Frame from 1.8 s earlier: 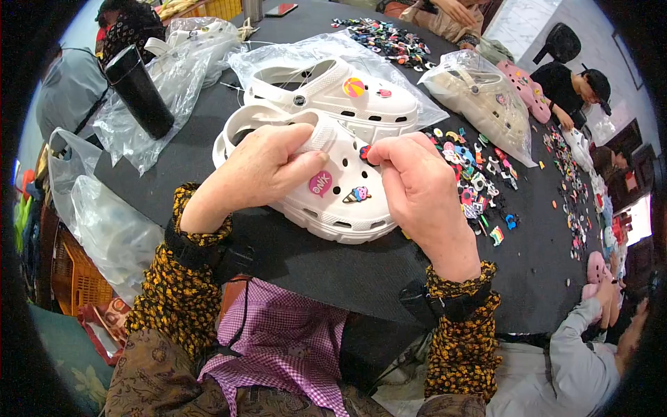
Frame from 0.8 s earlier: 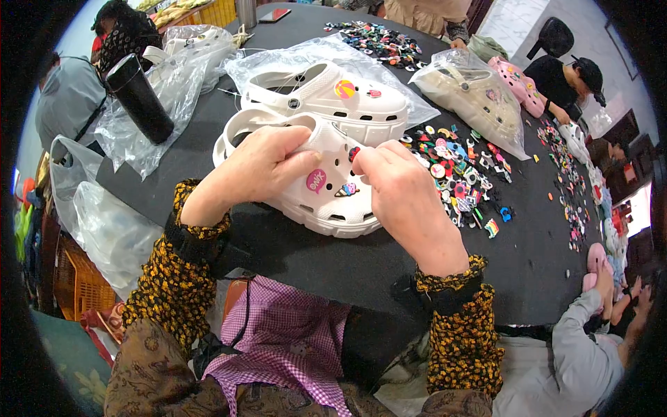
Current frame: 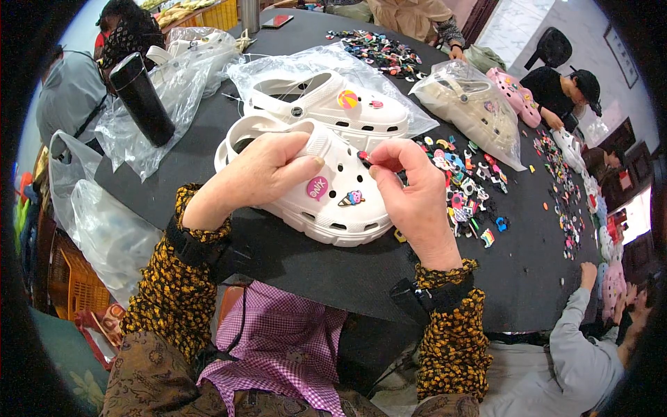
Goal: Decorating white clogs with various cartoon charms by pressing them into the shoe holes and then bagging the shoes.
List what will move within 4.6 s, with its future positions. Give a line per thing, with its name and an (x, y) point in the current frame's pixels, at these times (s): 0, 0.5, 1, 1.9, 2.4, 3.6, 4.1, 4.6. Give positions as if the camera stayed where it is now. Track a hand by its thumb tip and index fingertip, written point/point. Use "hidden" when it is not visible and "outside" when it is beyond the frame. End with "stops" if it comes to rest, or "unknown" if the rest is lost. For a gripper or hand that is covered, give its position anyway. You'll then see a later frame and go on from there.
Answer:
white clog with pink speech-bubble and ice-cream charms: (315, 183) (314, 185) (313, 184) (309, 199) stops
white clog with beach-ball charm: (330, 107) (330, 107) (330, 107) (330, 107) (341, 114) (341, 122) (341, 124) (355, 138)
red cherry charm: (365, 158) (358, 162) (359, 165) (350, 187) stops
red cherry charm: hidden hidden hidden hidden hidden hidden (433, 196) (440, 169)
left hand: (316, 160)/(301, 166) (314, 167)/(311, 164) (315, 166)/(310, 164) (291, 160)/(279, 154) (324, 104)/(315, 79) (325, 108)/(308, 109) (329, 112)/(303, 113) (341, 126)/(321, 131)
right hand: (382, 167)/(380, 157) (377, 183)/(366, 173) (366, 196)/(360, 185) (515, 151)/(507, 143) (470, 141)/(465, 137) (431, 174)/(429, 172) (429, 206)/(438, 197) (441, 179)/(437, 161)

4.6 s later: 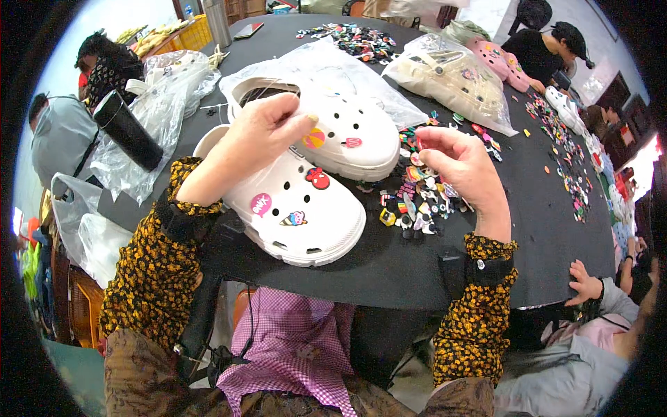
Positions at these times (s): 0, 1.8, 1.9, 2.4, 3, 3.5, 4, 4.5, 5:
red cherry charm: (419, 146) (360, 114) (355, 114) (346, 118) (355, 114) (362, 111) (352, 120) (346, 122) (357, 114)
left hand: (307, 121)/(290, 129) (319, 125)/(292, 132) (320, 124)/(292, 131) (320, 124)/(298, 131) (321, 121)/(299, 128) (319, 116)/(300, 126) (320, 120)/(298, 127) (320, 125)/(303, 132) (321, 119)/(304, 128)
right hand: (421, 155)/(415, 138) (378, 120)/(366, 105) (372, 122)/(360, 109) (362, 126)/(353, 117) (360, 128)/(348, 121) (379, 118)/(367, 108) (373, 122)/(360, 115) (367, 132)/(357, 128) (377, 121)/(369, 112)

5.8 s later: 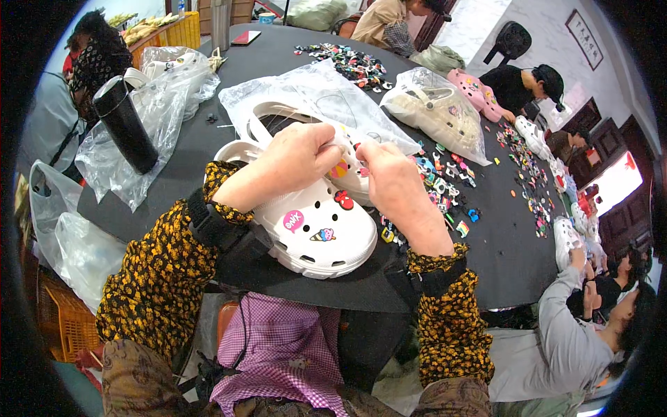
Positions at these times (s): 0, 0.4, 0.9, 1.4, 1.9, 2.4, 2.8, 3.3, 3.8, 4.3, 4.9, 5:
white clog with pink speech-bubble and ice-cream charms: (306, 211) (306, 211) (306, 211) (298, 214) (288, 213) (388, 169) (461, 215) (451, 217) (457, 216) stops
white clog with beach-ball charm: (338, 154) (333, 151) (325, 149) (344, 136) (329, 135) (434, 99) (497, 195) (490, 229) stops
red cherry charm: (356, 147) (359, 140) hidden hidden hidden hidden hidden hidden hidden (506, 243) stops
clear plastic shoe bag: (313, 98) (313, 98) (313, 98) (313, 98) (313, 98) (313, 98) (313, 98) (311, 119) (275, 175) (274, 271) (314, 246) (314, 246)
left hand: (335, 149)/(319, 152) (335, 141)/(316, 145) (320, 134)/(314, 116) (211, 153)/(219, 127) (182, 193)/(188, 176) (253, 181)/(255, 144) (319, 175)/(329, 113) (282, 145)/(273, 141) (175, 142)/(189, 123) (171, 219)/(187, 206) (205, 281)/(212, 282) (209, 288)/(213, 281)
right hand: (373, 161)/(363, 154) (373, 160)/(364, 148) (356, 152)/(350, 125) (291, 191)/(296, 150) (292, 217)/(295, 170) (426, 170)/(447, 150) (488, 211)/(498, 202) (487, 198)/(494, 199) (438, 221)/(449, 156) (384, 290)/(384, 282) (409, 312)/(404, 307) (411, 314)/(405, 308)

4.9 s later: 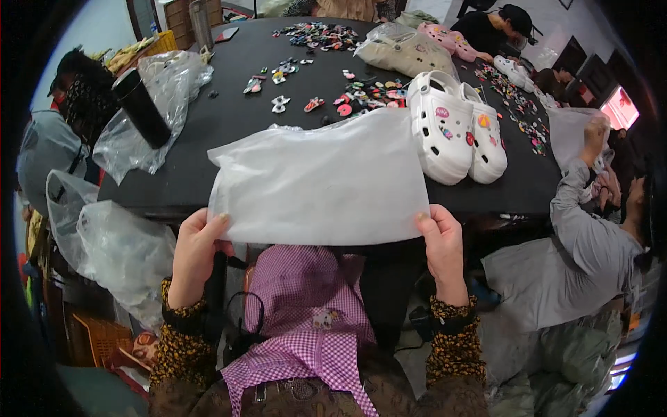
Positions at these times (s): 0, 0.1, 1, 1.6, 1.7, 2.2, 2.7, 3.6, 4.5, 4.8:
clear plastic shoe bag: (321, 186) (319, 191) (355, 238) (409, 230) (432, 228) (423, 244) (396, 277) (401, 240) (417, 255) (419, 272)
left hand: (223, 215)/(230, 219) (227, 221)/(231, 219) (299, 264)/(280, 184) (317, 238)/(328, 233) (325, 232)/(336, 229) (326, 221)/(337, 214) (307, 235)/(324, 239) (355, 235)/(360, 203) (362, 267)/(377, 234) (353, 255)/(369, 240)
right hand: (417, 215)/(412, 213) (420, 219)/(413, 216) (425, 259)/(426, 245) (458, 315)/(447, 244) (425, 300)/(423, 256) (431, 260)/(428, 237) (446, 250)/(410, 231) (437, 237)/(442, 224) (447, 241)/(445, 221) (451, 242)/(447, 228)

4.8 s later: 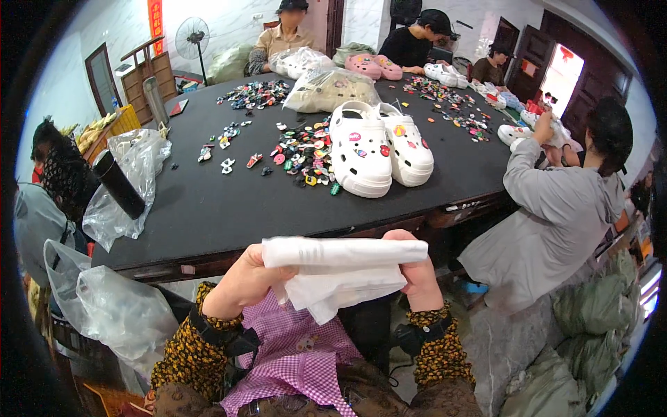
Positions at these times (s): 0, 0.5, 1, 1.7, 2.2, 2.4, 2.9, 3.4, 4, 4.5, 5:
white clog with pink speech-bubble and ice-cream charms: (360, 149) (360, 149) (360, 149) (336, 164) (347, 159) (348, 159) (340, 196) (352, 204) (352, 195) (347, 195) (351, 192)
clear plastic shoe bag: (344, 269) (353, 271) (434, 206) (414, 131) (427, 114) (432, 79) (358, 99) (331, 120) (346, 123) (332, 129) (332, 138)
left hand: (296, 270)/(307, 257) (307, 277)/(329, 271) (315, 199)/(333, 170) (342, 132)/(343, 111) (342, 126)/(348, 117) (341, 133)/(343, 128) (330, 172)/(330, 159) (341, 180)/(340, 152) (345, 153)/(346, 139) (356, 161)/(347, 155) (361, 159)/(351, 157)
right hand: (391, 243)/(383, 232) (395, 270)/(390, 244) (470, 223)/(475, 213) (453, 146)/(458, 138) (457, 130)/(461, 122) (461, 100)/(465, 94) (363, 112)/(358, 105) (349, 154)/(346, 152) (357, 156)/(351, 156) (381, 161)/(373, 157) (373, 183)/(370, 163)

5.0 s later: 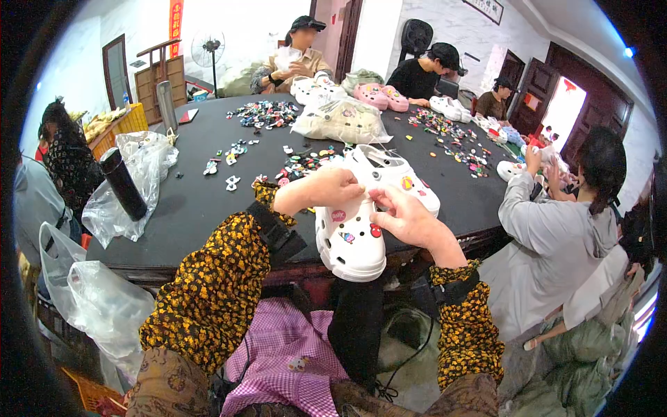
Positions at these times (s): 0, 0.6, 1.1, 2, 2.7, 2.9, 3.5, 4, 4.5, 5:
white clog with pink speech-bubble and ice-cream charms: (349, 221) (332, 221) (319, 203) (330, 224) (370, 187) (410, 141) (437, 157) hidden hidden hidden
white clog with beach-ball charm: (398, 177) (402, 193) (375, 171) (374, 227) (417, 186) (460, 123) (473, 175) hidden hidden hidden
green woven sack: hidden hidden hidden hidden (408, 346) (408, 346) (408, 346) (408, 346) (404, 345) (397, 359)
left hand: (362, 191)/(352, 187) (314, 195)/(324, 171) (211, 223)/(216, 210) (221, 237)/(222, 230) (227, 235)/(227, 229) (223, 237)/(224, 231) (217, 233)/(219, 227) (206, 228)/(207, 222) (202, 234)/(203, 230) (201, 235)/(200, 229)
right hand: (372, 215)/(370, 195) (375, 169)/(377, 166) (385, 158)/(381, 148) (347, 206)/(353, 183) (396, 182)/(403, 171) (441, 130)/(447, 124) (459, 268)/(459, 263) (412, 338)/(415, 336) (379, 359)/(388, 350) (356, 398)/(356, 394)

